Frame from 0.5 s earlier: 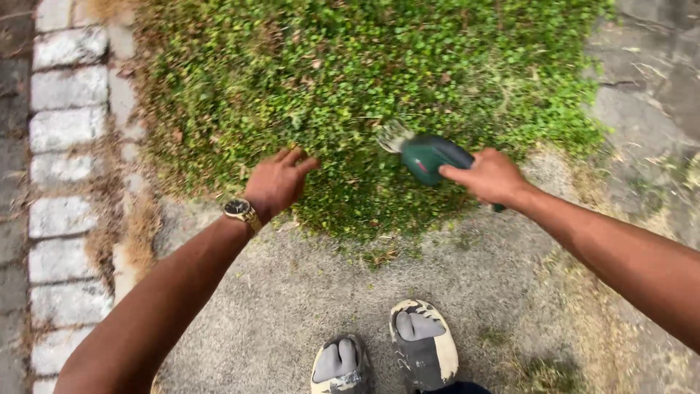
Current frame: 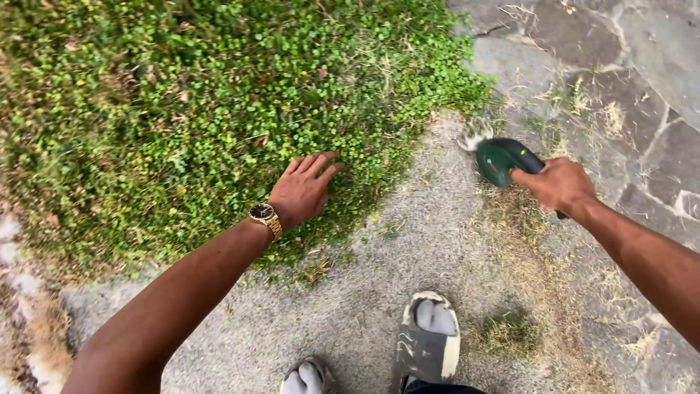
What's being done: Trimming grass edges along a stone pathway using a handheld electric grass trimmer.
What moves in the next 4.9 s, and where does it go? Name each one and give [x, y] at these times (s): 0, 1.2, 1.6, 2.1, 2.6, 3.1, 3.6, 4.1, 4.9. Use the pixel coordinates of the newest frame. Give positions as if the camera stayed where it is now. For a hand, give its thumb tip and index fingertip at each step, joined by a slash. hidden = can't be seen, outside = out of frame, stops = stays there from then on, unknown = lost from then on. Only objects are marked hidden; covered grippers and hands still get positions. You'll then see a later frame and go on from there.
green and black handheld grass trimmer: [506, 162] [459, 107] [466, 121] [415, 113] [381, 130] [330, 140] [266, 141] [352, 117] [297, 114]
left hand: [326, 194]/[340, 164] [311, 166]/[322, 136] [303, 168]/[314, 139] [306, 168]/[316, 135] [262, 173]/[268, 139] [250, 173]/[251, 140] [193, 173]/[174, 140] [217, 185]/[204, 160] [214, 182]/[197, 154]
right hand: [512, 176]/[532, 192] [477, 121]/[499, 115] [487, 136]/[497, 122] [434, 130]/[448, 122] [407, 139]/[419, 127] [350, 151]/[363, 142] [287, 150]/[296, 139] [377, 127]/[393, 120] [313, 127]/[329, 117]

